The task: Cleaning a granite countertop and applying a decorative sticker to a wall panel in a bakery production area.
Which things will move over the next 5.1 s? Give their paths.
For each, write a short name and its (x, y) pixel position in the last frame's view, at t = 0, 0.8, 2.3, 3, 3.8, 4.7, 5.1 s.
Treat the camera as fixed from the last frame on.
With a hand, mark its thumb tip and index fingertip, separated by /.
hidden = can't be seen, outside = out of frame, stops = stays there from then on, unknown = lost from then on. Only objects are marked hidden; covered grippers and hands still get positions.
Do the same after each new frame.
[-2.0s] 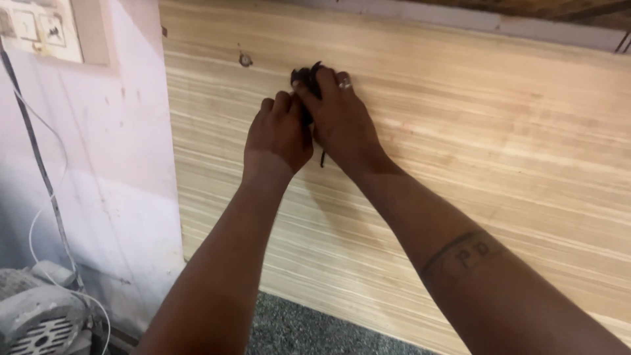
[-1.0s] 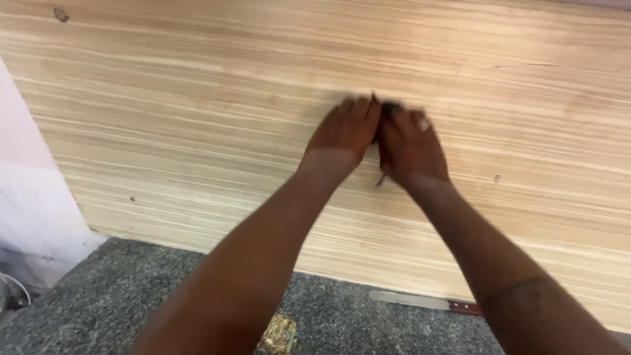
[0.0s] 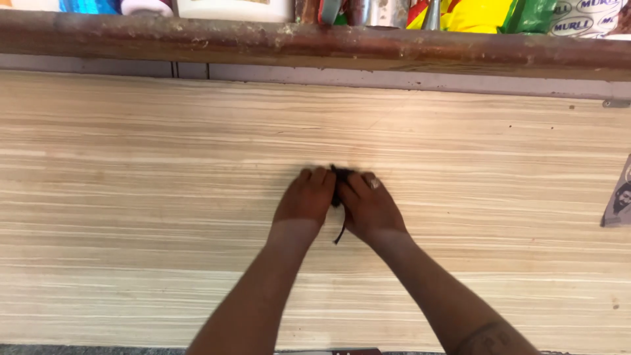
black cloth: (339, 184) (311, 225) (431, 138) (626, 134) (630, 228) (619, 256) (566, 226)
left hand: (320, 196)/(328, 177) (298, 243)/(303, 232) (414, 139)/(419, 132) (601, 133)/(605, 125) (612, 240)/(621, 230) (595, 269)/(599, 257) (552, 236)/(556, 228)
right hand: (348, 205)/(339, 194) (329, 249)/(314, 237) (446, 149)/(436, 140) outside (628, 250)/(621, 230) (615, 273)/(616, 252) (579, 241)/(569, 222)

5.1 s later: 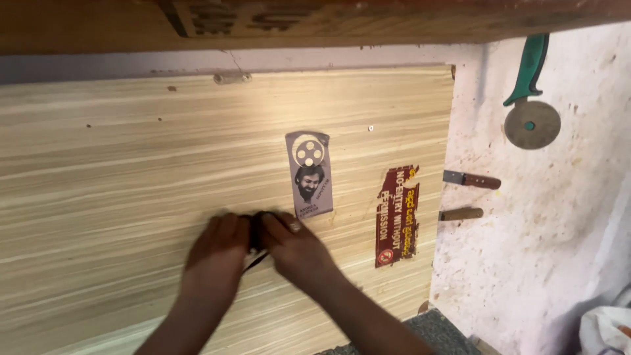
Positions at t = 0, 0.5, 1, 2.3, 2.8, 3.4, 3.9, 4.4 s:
black cloth: (257, 230) (355, 260) (346, 325) (274, 309) (159, 246) outside outside outside
left hand: (240, 246)/(244, 235) (338, 281)/(341, 269) (339, 350)/(339, 340) unknown
right hand: (274, 242)/(259, 224) (356, 283)/(349, 268) (358, 337)/(351, 320) (280, 317)/(289, 292) (178, 266)/(147, 240) outside outside outside

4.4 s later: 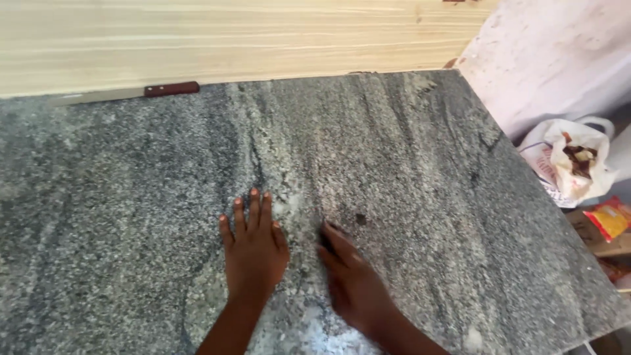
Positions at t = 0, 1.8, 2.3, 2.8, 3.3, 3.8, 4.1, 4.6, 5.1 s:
black cloth: (326, 239) hidden (432, 95) (472, 161) (509, 184) (544, 206) (442, 264) (560, 220) (503, 225)
right hand: (342, 269)/(326, 243) (346, 102)/(349, 87) (418, 103)/(433, 94) (468, 173)/(461, 157) (329, 238)/(322, 201) (544, 221)/(547, 199) (446, 287)/(460, 261) (552, 224)/(566, 220) (456, 105)/(467, 106)

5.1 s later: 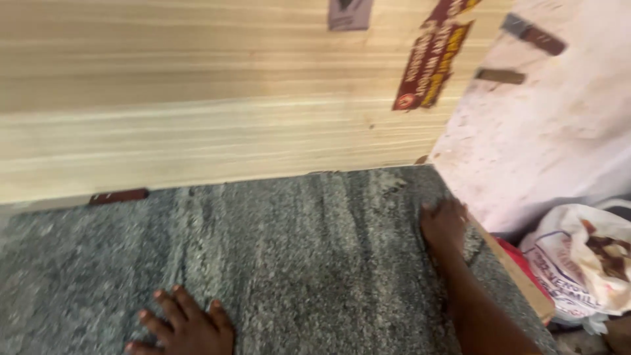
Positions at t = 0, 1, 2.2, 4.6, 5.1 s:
black cloth: outside outside hidden (216, 274) (225, 265)
left hand: (208, 300)/(169, 292) outside outside (214, 306)/(231, 299) unknown
right hand: (422, 208)/(438, 208) outside/(269, 343) outside (217, 288)/(224, 259) outside/(24, 232)

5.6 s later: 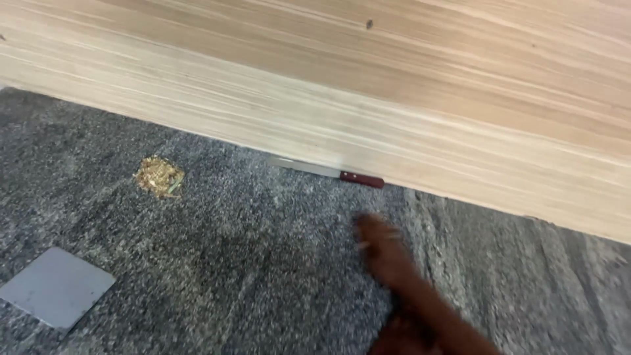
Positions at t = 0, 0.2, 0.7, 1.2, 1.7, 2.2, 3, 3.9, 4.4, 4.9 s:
black cloth: (484, 278) (493, 276) outside (416, 305) outside (505, 349) outside outside (30, 351) (105, 293)
grey flat scraper: (56, 287) (56, 287) (56, 287) (56, 287) (56, 287) (56, 287) (56, 287) (55, 274) outside (146, 292)
left hand: outside/(387, 337) (396, 347)/(381, 310) outside/(283, 312) (319, 347)/(297, 311) outside/(344, 334) outside outside outside outside (75, 334)/(75, 302)
right hand: (366, 241)/(360, 224) (468, 284)/(471, 271) outside (422, 338)/(425, 302) outside outside/(522, 351) (489, 354)/(491, 332) (25, 345)/(56, 266) outside (142, 316)/(140, 300)

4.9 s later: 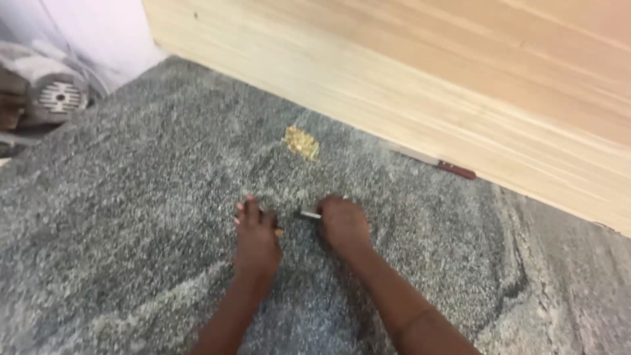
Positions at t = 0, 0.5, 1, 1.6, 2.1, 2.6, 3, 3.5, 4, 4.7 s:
black cloth: (260, 216) (256, 201) (128, 227) (124, 239) (123, 233) (131, 233) (121, 246) stops
grey flat scraper: (312, 215) (345, 223) (280, 249) (183, 287) (288, 310) (311, 216) hidden hidden hidden (394, 289)
left hand: (276, 232)/(273, 211) (274, 224)/(270, 203) (156, 234)/(148, 228) (148, 241)/(126, 228) (148, 235)/(126, 222) (174, 239)/(140, 209) (330, 291)/(322, 294) (334, 184)/(334, 177) (343, 224)/(336, 219) (377, 283)/(369, 276)
right hand: (325, 227)/(322, 216) (360, 236)/(354, 223) unknown

